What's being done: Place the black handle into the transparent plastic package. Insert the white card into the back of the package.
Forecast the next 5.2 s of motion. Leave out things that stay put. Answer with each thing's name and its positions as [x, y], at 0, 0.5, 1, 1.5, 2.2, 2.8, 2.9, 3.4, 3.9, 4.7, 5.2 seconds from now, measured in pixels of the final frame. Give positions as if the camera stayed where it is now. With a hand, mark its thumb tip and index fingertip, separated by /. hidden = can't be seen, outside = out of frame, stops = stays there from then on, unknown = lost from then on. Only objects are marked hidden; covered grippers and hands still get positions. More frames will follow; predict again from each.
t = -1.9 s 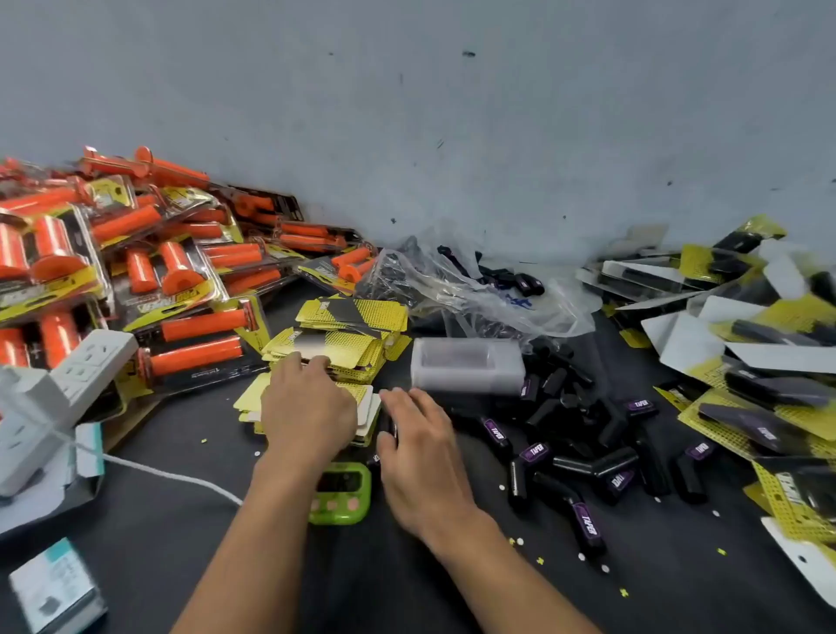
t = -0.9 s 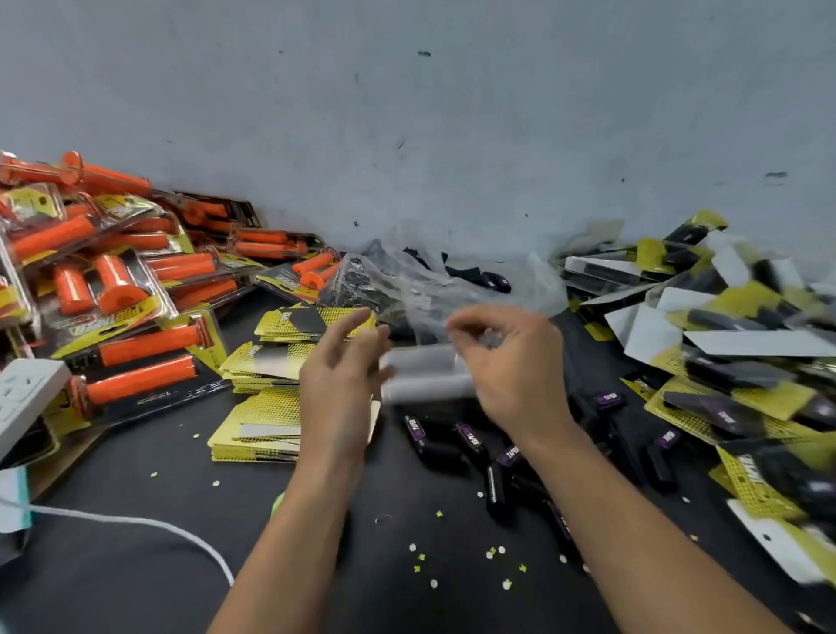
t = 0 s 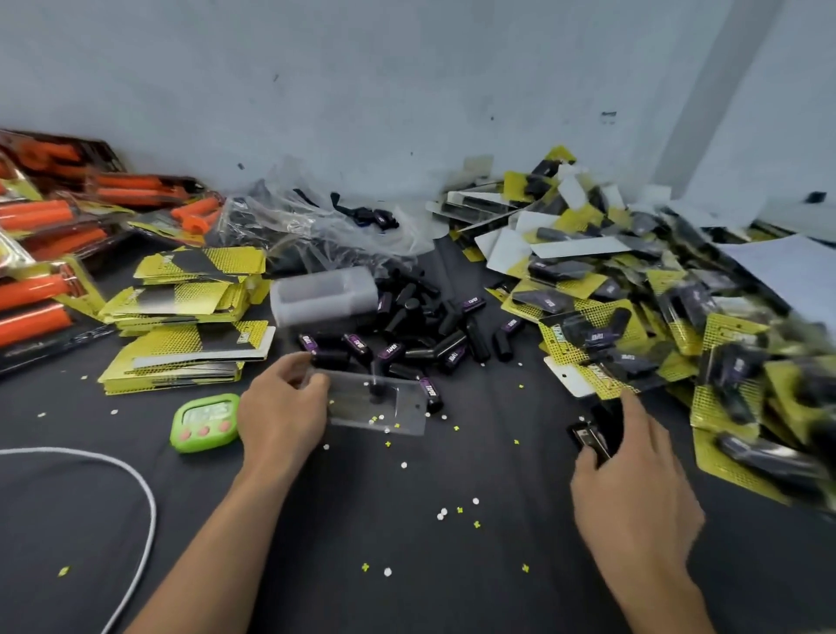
clear plastic blister shell: [370, 401] [367, 403] [357, 424] [369, 423] [369, 425] [347, 428] [348, 426] [328, 407] [344, 354] [342, 376] [339, 377]
black angled handle with purple label: hidden hidden [373, 386] [407, 378] [374, 385] [347, 402] [352, 404] [308, 376] [320, 373] [337, 368] [332, 372]
yellow card with white back: hidden hidden hidden hidden hidden hidden hidden [198, 343] [176, 350] [368, 443] [371, 441]
black stapler: [601, 431] [444, 352] [463, 366] stops
left hand: [317, 373]/[312, 354] [308, 374]/[312, 358] [340, 373]/[343, 349] [335, 367]/[346, 353] [331, 363]/[325, 339] [332, 404]/[331, 336] [341, 395]/[332, 346] [319, 377]/[297, 350] [319, 381]/[314, 376] [307, 373]/[282, 350] [313, 392]/[305, 371]
right hand: [587, 443]/[630, 390] [447, 365]/[441, 319] [368, 396]/[359, 360] [418, 388]/[397, 359] [385, 386]/[382, 364] [357, 393]/[344, 375] [359, 393]/[349, 372] [306, 321]/[282, 306] [237, 346]/[225, 350] [396, 465]/[374, 454] [409, 470]/[387, 453]

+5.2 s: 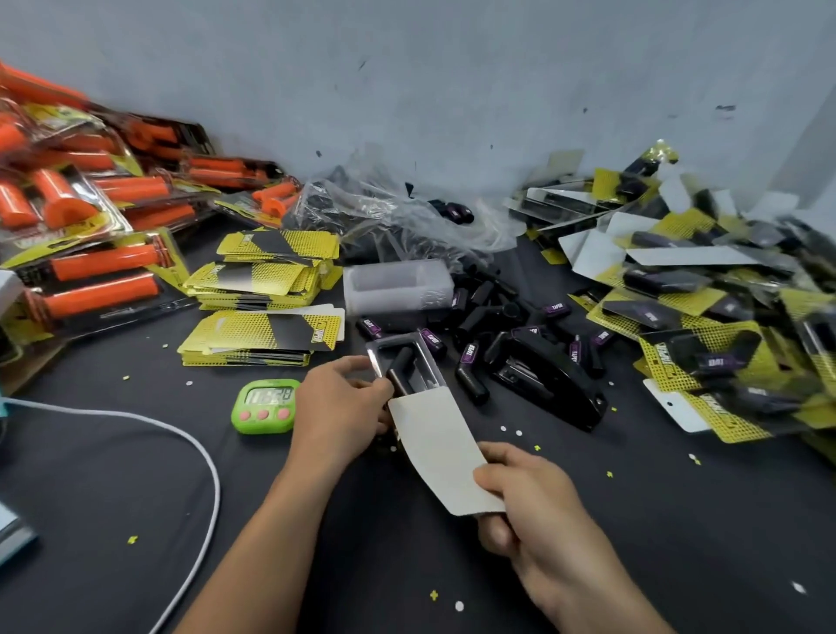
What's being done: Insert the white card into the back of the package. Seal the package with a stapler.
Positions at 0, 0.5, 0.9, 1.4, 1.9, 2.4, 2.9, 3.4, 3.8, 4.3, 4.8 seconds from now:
clear plastic blister shell: [408, 373] [417, 367] [414, 355] [415, 344] [412, 328] [419, 316] [411, 333] [403, 348] [401, 336] [405, 361] [395, 351]
black angled handle with purple label: [401, 367] [409, 361] [406, 351] [412, 344] [409, 325] [411, 329] [413, 334] [416, 338] [404, 330] [404, 346] [396, 342]
yellow card with white back: [445, 450] [453, 457] [452, 439] [440, 430] [434, 404] [433, 382] [429, 357] [398, 349] [401, 335] [407, 360] [397, 350]
black stapler: [549, 378] [549, 378] [549, 378] [549, 378] [549, 378] [549, 378] [549, 378] [549, 378] [549, 378] [549, 378] [508, 381]
left hand: [380, 385]/[373, 363] [389, 384]/[379, 351] [395, 396]/[382, 343] [405, 399]/[388, 327] [403, 397]/[384, 322] [417, 398]/[432, 332] [413, 403]/[412, 321] [412, 360]/[420, 361] [414, 378]/[423, 341] [398, 346]/[409, 344] [396, 348]/[396, 340]
right hand: [483, 487]/[459, 465] [451, 431]/[443, 427] [448, 403]/[470, 433] [434, 401]/[448, 422] [446, 404]/[439, 407] [452, 374]/[455, 422] [448, 397]/[440, 405] [393, 424]/[404, 390] [449, 384]/[449, 387] [441, 392]/[438, 396] [508, 383]/[529, 391]

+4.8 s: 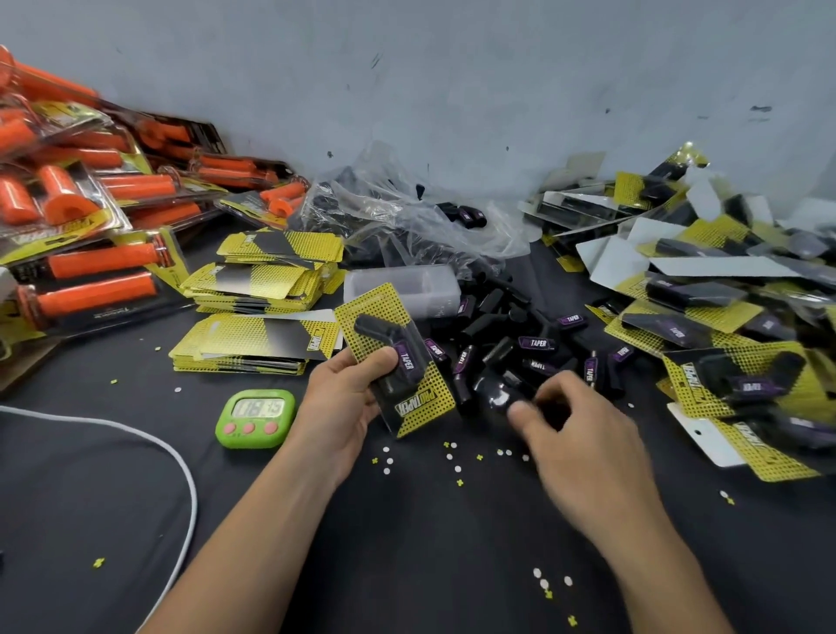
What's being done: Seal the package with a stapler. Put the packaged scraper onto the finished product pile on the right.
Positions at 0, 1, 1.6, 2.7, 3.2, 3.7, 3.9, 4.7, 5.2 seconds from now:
clear plastic blister shell: [395, 361] [385, 337] [403, 343] [403, 350] [392, 353] [420, 366] [414, 374] hidden hidden
black angled handle with purple label: [396, 352] [380, 329] [398, 338] [402, 345] [391, 340] [420, 356] [416, 364] hidden hidden
yellow card with white back: [395, 361] [385, 337] [403, 343] [403, 350] [392, 353] [420, 366] [414, 374] hidden hidden
black stapler: [516, 399] [447, 424] [449, 416] [455, 411] [546, 396] [563, 423] stops
clear plastic blister shell: hidden hidden hidden hidden hidden hidden hidden [401, 283] [376, 287]
yellow card with white back: hidden hidden hidden hidden hidden hidden [285, 332] [320, 326] [325, 328]
left hand: [395, 358]/[396, 350] [374, 337]/[391, 324] [399, 342]/[412, 330] [400, 350]/[410, 337] [382, 337]/[391, 331] [416, 355]/[432, 346] [400, 328]/[428, 339] [310, 324]/[319, 313] [316, 341]/[321, 326]
right hand: [516, 402]/[540, 411] [415, 476]/[438, 408] [416, 452]/[443, 400] [424, 430]/[438, 410] [528, 372]/[556, 356] [426, 408]/[416, 423] [434, 410]/[430, 433] [427, 346]/[410, 312] [415, 298]/[407, 292]

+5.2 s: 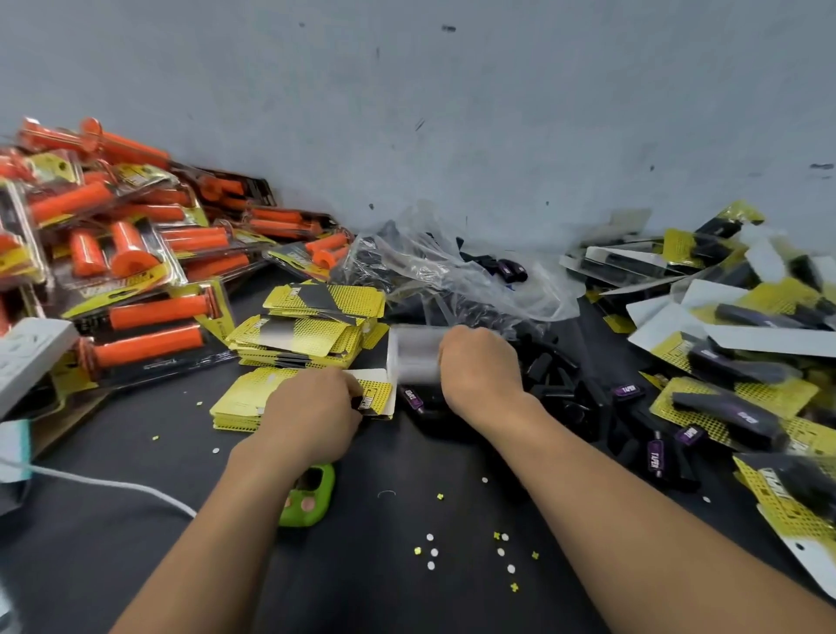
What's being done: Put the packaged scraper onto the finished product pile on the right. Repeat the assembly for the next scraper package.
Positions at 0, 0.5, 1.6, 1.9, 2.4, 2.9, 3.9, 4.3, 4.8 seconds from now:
clear plastic blister shell: [421, 353] [450, 318] [479, 501] [479, 501] [479, 501] [471, 527] [477, 520] [477, 513] [484, 528]
black angled handle with purple label: hidden hidden hidden [514, 414] [481, 456] [466, 501] [478, 496] [479, 486] [466, 464]
yellow card with white back: [366, 392] [352, 383] [425, 409] [426, 410] [396, 376] [371, 396] [371, 409] [371, 409] [355, 405]
left hand: [356, 405]/[361, 388] [339, 377]/[350, 376] [409, 441]/[440, 413] [404, 434]/[431, 404] [371, 416]/[388, 373] [425, 447]/[403, 418] [475, 503]/[447, 388] [466, 495]/[459, 425] [446, 469]/[435, 486]
right hand: [459, 364]/[450, 356] [458, 342]/[449, 343] [511, 486]/[490, 455] [533, 431]/[523, 399] [469, 451]/[480, 454] [478, 456]/[489, 452] [482, 475]/[467, 447] [474, 474]/[471, 438] [399, 407]/[384, 383]

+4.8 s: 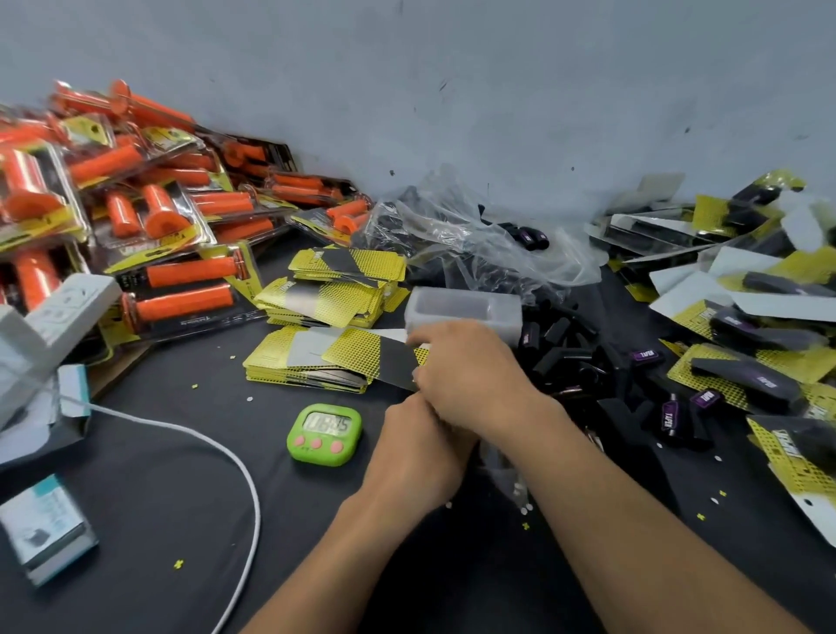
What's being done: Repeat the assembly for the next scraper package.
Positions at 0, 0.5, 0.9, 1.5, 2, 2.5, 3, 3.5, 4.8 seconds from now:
clear plastic blister shell: [500, 468] [489, 426] [482, 399] [487, 406] [496, 405] [491, 405] [491, 405] [491, 405] hidden
black angled handle with purple label: [483, 418] [471, 399] [461, 384] [464, 399] [478, 392] [486, 389] [479, 385] [469, 387] hidden
yellow card with white back: [379, 358] [374, 341] [512, 500] [515, 526] [536, 529] [531, 527] [534, 530] [546, 524] [538, 513]
left hand: [464, 420]/[454, 435] [468, 424]/[453, 441] [468, 411]/[437, 365] [446, 398]/[436, 358] [483, 415]/[472, 361] [484, 413]/[474, 399] [471, 413]/[463, 408] [476, 406]/[485, 364] [498, 437]/[516, 363]
right hand: [421, 361]/[406, 339] [425, 343]/[409, 322] [557, 517]/[537, 484] [586, 516]/[567, 511] [591, 519]/[573, 499] [592, 516]/[576, 498] [573, 500]/[582, 494] [588, 505]/[594, 488] [585, 504]/[591, 486]

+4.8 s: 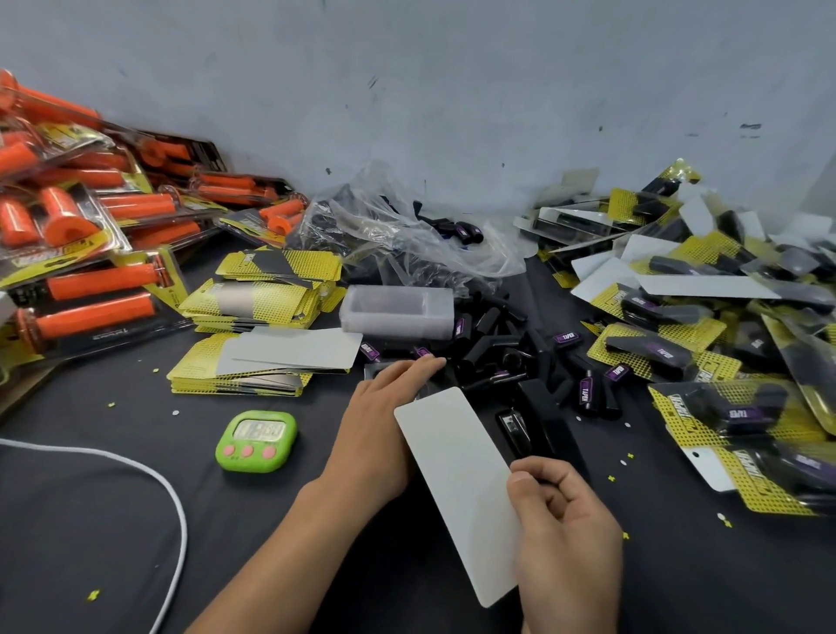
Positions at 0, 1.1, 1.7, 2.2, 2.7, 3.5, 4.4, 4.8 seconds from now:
clear plastic blister shell: hidden [390, 407] [408, 398] [407, 386] [402, 386] [418, 381] [420, 344] [416, 364]
black angled handle with purple label: hidden [396, 397] [403, 400] [401, 393] [405, 393] [419, 384] hidden hidden
yellow card with white back: [464, 492] [441, 503] [436, 501] [449, 497] [459, 485] [455, 498] [439, 434] [437, 413]
left hand: [432, 425]/[444, 352] [349, 391]/[337, 369] [373, 414]/[365, 390] [386, 411]/[379, 382] [391, 429]/[380, 358] [407, 451]/[389, 363] [427, 465]/[412, 352] [418, 433]/[407, 362]
right hand: [509, 477]/[510, 461] [483, 491]/[482, 469] [490, 519]/[459, 484] [451, 474]/[435, 481] [474, 483]/[447, 475] [450, 446]/[449, 480] [448, 444]/[438, 461] [446, 478]/[432, 469]

